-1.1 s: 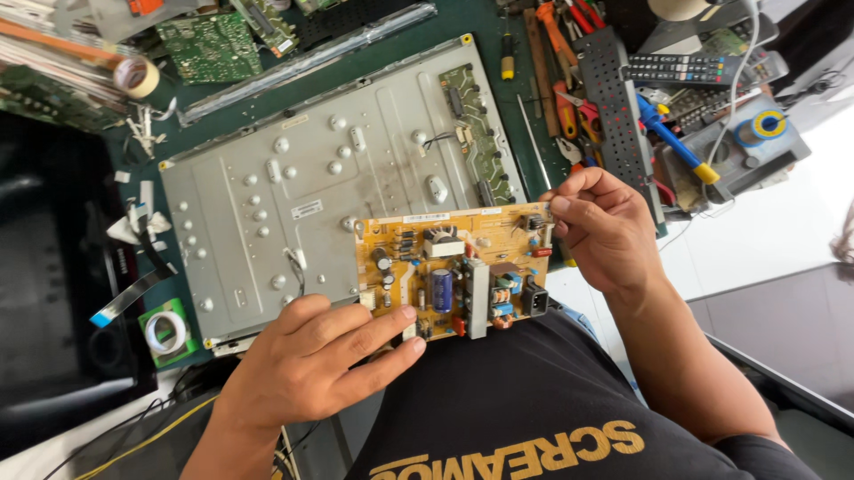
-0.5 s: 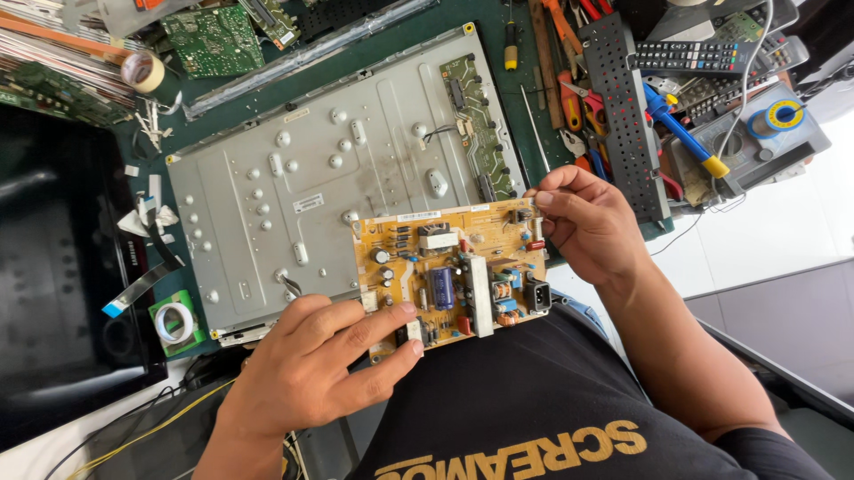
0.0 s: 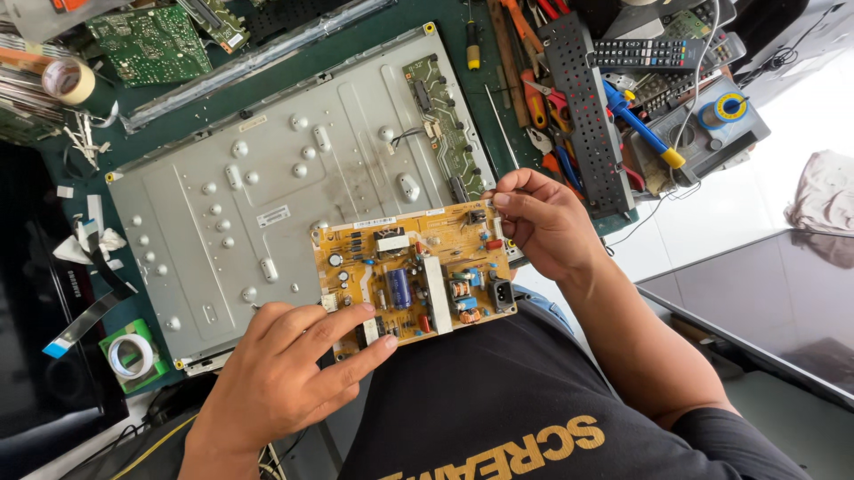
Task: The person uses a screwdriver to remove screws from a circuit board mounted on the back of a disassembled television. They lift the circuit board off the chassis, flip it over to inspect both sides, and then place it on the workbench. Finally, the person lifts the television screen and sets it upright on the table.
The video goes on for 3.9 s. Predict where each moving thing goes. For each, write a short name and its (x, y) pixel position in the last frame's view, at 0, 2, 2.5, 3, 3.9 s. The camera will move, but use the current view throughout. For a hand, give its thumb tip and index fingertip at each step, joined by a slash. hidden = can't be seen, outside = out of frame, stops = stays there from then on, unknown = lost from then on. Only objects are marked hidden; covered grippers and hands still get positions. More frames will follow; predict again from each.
yellow power supply circuit board: (416, 281) (288, 5) stops
left hand: (358, 371)/(390, 350) (212, 5)/outside (249, 185)/(253, 173) (300, 185)/(306, 175) (367, 326)/(370, 314)

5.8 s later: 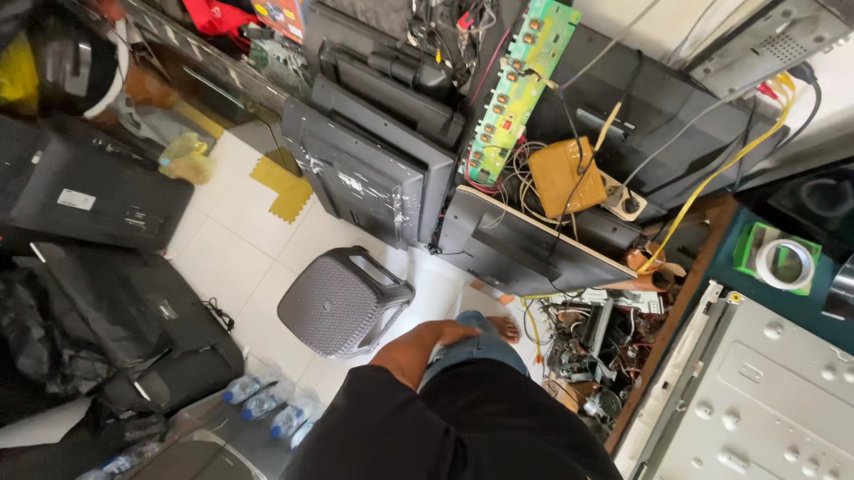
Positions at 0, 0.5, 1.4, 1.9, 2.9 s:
television screen panel with grey metal back: (761, 407) (761, 407) (761, 407) (761, 407) outside
left hand: (488, 342)/(472, 341) (493, 332)/(474, 311) (522, 374)/(517, 362) (627, 326)/(634, 320) (726, 325)/(745, 298)

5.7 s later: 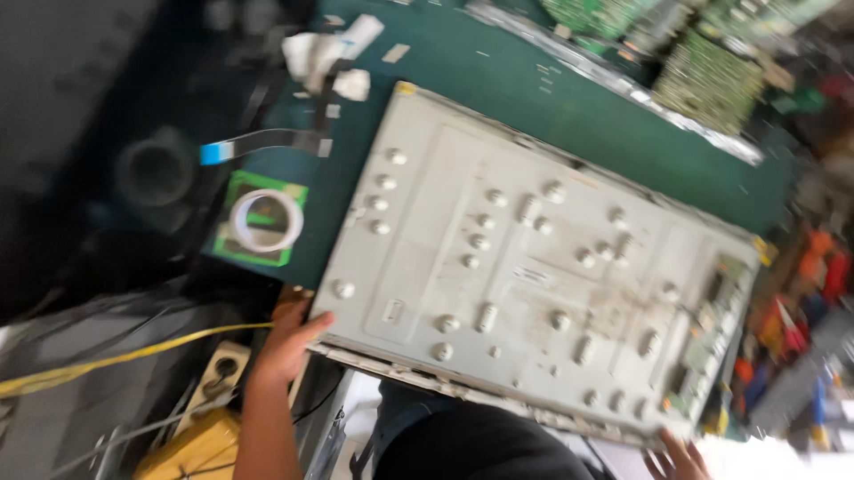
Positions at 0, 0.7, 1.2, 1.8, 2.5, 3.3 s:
television screen panel with grey metal back: (540, 273) (508, 269) (522, 273) (527, 263) (531, 354) (597, 315)
left hand: (331, 323)/(334, 305) (293, 305)/(294, 296) (312, 341)/(331, 311) (381, 339)/(390, 323) (348, 464)/(357, 430) (350, 439)/(367, 395)
right hand: (665, 439)/(683, 438) (644, 428)/(645, 427) (669, 440)/(652, 411) (675, 434)/(648, 408) outside outside

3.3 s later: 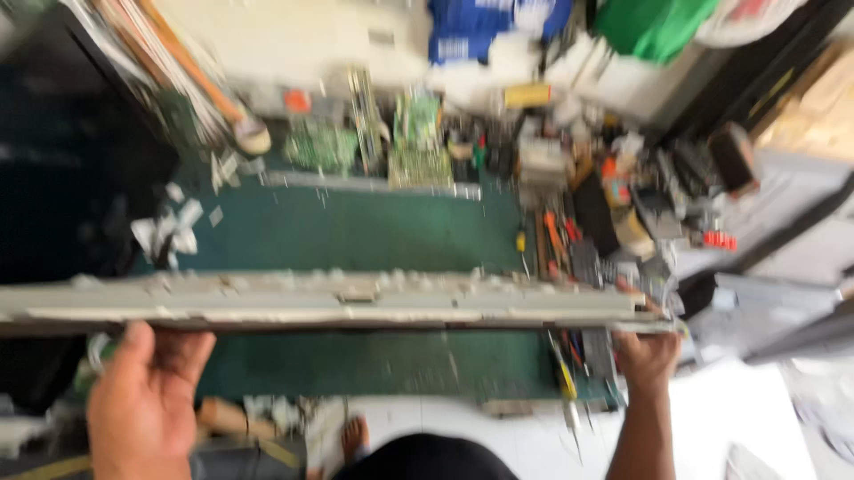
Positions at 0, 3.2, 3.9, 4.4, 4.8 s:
television screen panel with grey metal back: (360, 300) (366, 313) (381, 330) (372, 329) (359, 320)
black Samsung television bezel frame: (360, 324) (366, 313) (381, 330) (372, 329) (359, 320)
left hand: (138, 335)/(158, 323) (209, 256)/(200, 301) (238, 282)/(218, 303) (240, 305)/(213, 305) (226, 315)/(196, 307)
right hand: (617, 333)/(622, 296) (526, 283)/(533, 312) (523, 294)/(538, 315) (546, 376)/(557, 378) (546, 372)/(553, 374)

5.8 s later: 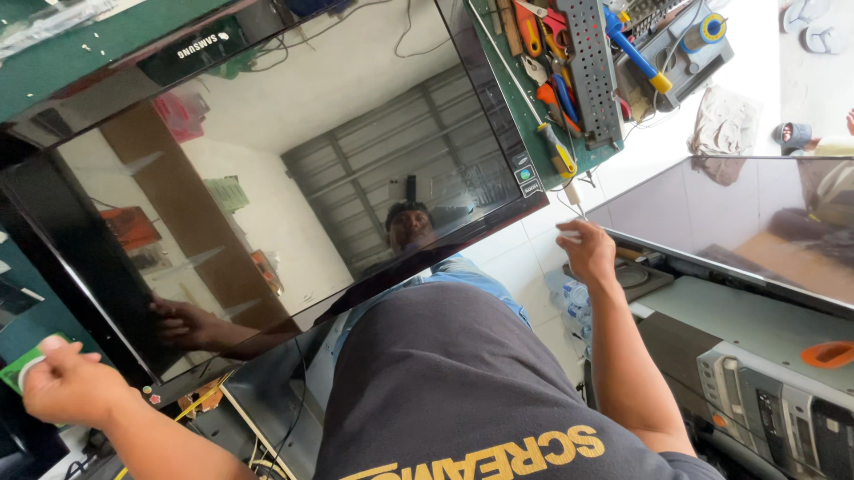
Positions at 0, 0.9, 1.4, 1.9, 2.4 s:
black Samsung television bezel frame: (274, 180) (292, 173) (309, 165) (307, 162) (286, 128)
left hand: (47, 343)/(81, 351) (124, 322)/(93, 336) (119, 328)/(97, 335) (105, 339)/(85, 346) (47, 328)/(10, 333)
right hand: (560, 244)/(558, 234) (492, 143)/(513, 128) (505, 132)/(533, 118) (515, 127)/(540, 112) (596, 125)/(624, 111)

